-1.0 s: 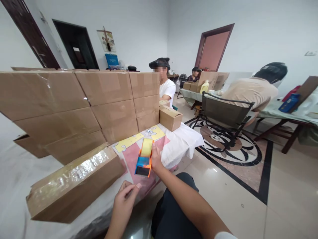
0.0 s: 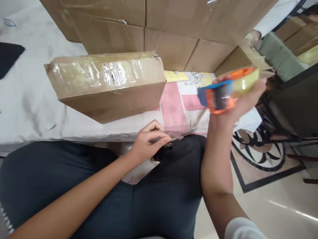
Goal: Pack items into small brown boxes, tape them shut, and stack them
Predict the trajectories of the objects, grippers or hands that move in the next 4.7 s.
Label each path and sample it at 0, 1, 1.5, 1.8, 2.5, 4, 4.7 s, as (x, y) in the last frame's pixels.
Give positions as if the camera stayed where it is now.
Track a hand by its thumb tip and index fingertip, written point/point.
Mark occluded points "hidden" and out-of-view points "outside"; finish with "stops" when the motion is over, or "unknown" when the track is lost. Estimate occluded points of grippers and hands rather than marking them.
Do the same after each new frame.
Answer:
small brown taped box: (107, 86) (107, 86) (98, 80) (102, 81) (116, 83) (262, 103) (252, 85)
orange and blue tape dispenser: (193, 105) (196, 85) stops
strip of clear tape: (173, 140) (170, 68) (105, 41) (114, 53) (137, 68) hidden hidden
left hand: (167, 138)/(168, 141) (155, 139)/(156, 138) (105, 103)/(102, 73) (116, 107)/(119, 77) (127, 108)/(132, 86) (145, 132)/(156, 126) (154, 139)/(164, 135)

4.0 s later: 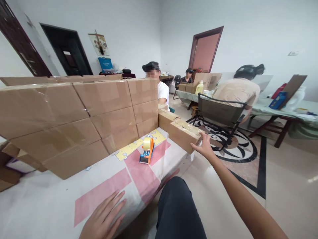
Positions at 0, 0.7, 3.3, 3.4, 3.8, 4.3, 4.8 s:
small brown taped box: (185, 135) (175, 128) hidden hidden hidden hidden hidden
small brown box with tabbed flaps: (7, 169) (7, 169) outside (38, 201) (80, 185) (86, 183) (88, 179)
left hand: (120, 215)/(126, 202) (131, 215)/(137, 204) unknown
right hand: (192, 144)/(199, 133) (180, 137)/(188, 125) (50, 166)/(41, 171) (88, 160)/(80, 164) (119, 153)/(119, 155) (111, 164)/(115, 147) (124, 153)/(121, 150)

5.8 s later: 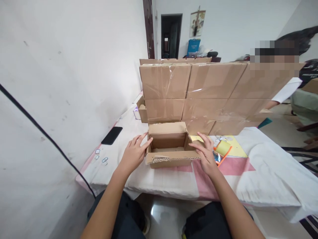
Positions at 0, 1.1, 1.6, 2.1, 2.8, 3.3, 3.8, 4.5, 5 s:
small brown box with tabbed flaps: (170, 147) (170, 144) (171, 146) (172, 147) (174, 142) (170, 148) (168, 146) stops
purple tissue pack: (136, 113) (136, 113) (137, 110) (120, 105) (163, 130) (164, 137) (165, 139) (163, 147) (171, 150)
left hand: (143, 148)/(153, 140) (139, 141)/(145, 140) (141, 114)/(137, 108) (116, 107)/(121, 109) (172, 138)/(157, 130) (174, 168)/(166, 149) (158, 168)/(169, 153) (157, 165)/(166, 157) (152, 165)/(155, 151)
right hand: (198, 148)/(189, 145) (200, 149)/(202, 141) unknown

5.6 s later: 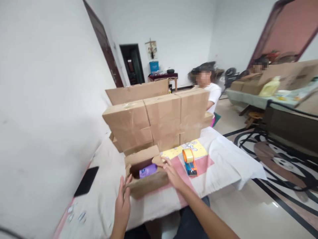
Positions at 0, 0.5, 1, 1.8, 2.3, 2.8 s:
orange and blue tape dispenser: (189, 163) (189, 163) (189, 163) (190, 162) (188, 166) (193, 203)
small brown box with tabbed flaps: (145, 173) (149, 184) (150, 184) hidden hidden (152, 185)
left hand: (129, 187)/(124, 176) (133, 190)/(118, 179) (133, 181)/(124, 171) unknown
right hand: (164, 165)/(157, 164) (166, 176)/(162, 172) (165, 180)/(169, 159) (191, 162)/(195, 154) (188, 164)/(191, 164) (203, 193)/(193, 179)

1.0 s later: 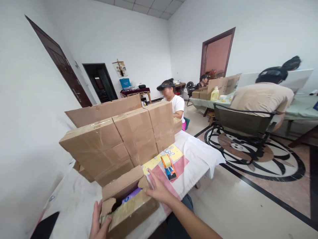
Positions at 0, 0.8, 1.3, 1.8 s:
orange and blue tape dispenser: (168, 167) (168, 166) (167, 171) (173, 204)
right hand: (144, 192)/(146, 169) (168, 166)/(170, 158) (166, 169)/(168, 168) (176, 190)/(169, 180)

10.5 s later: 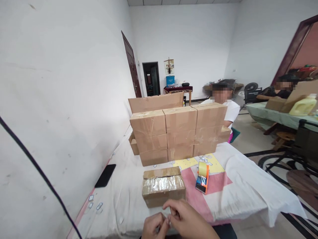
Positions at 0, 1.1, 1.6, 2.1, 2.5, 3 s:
strip of clear tape: (165, 214) (154, 202) (166, 179) (163, 177) (166, 171) (163, 172)
right hand: (172, 217)/(164, 211) (157, 204)/(156, 203) (168, 179)/(168, 182) (165, 174)/(166, 176) (168, 169)/(168, 171) (166, 169)/(168, 173)

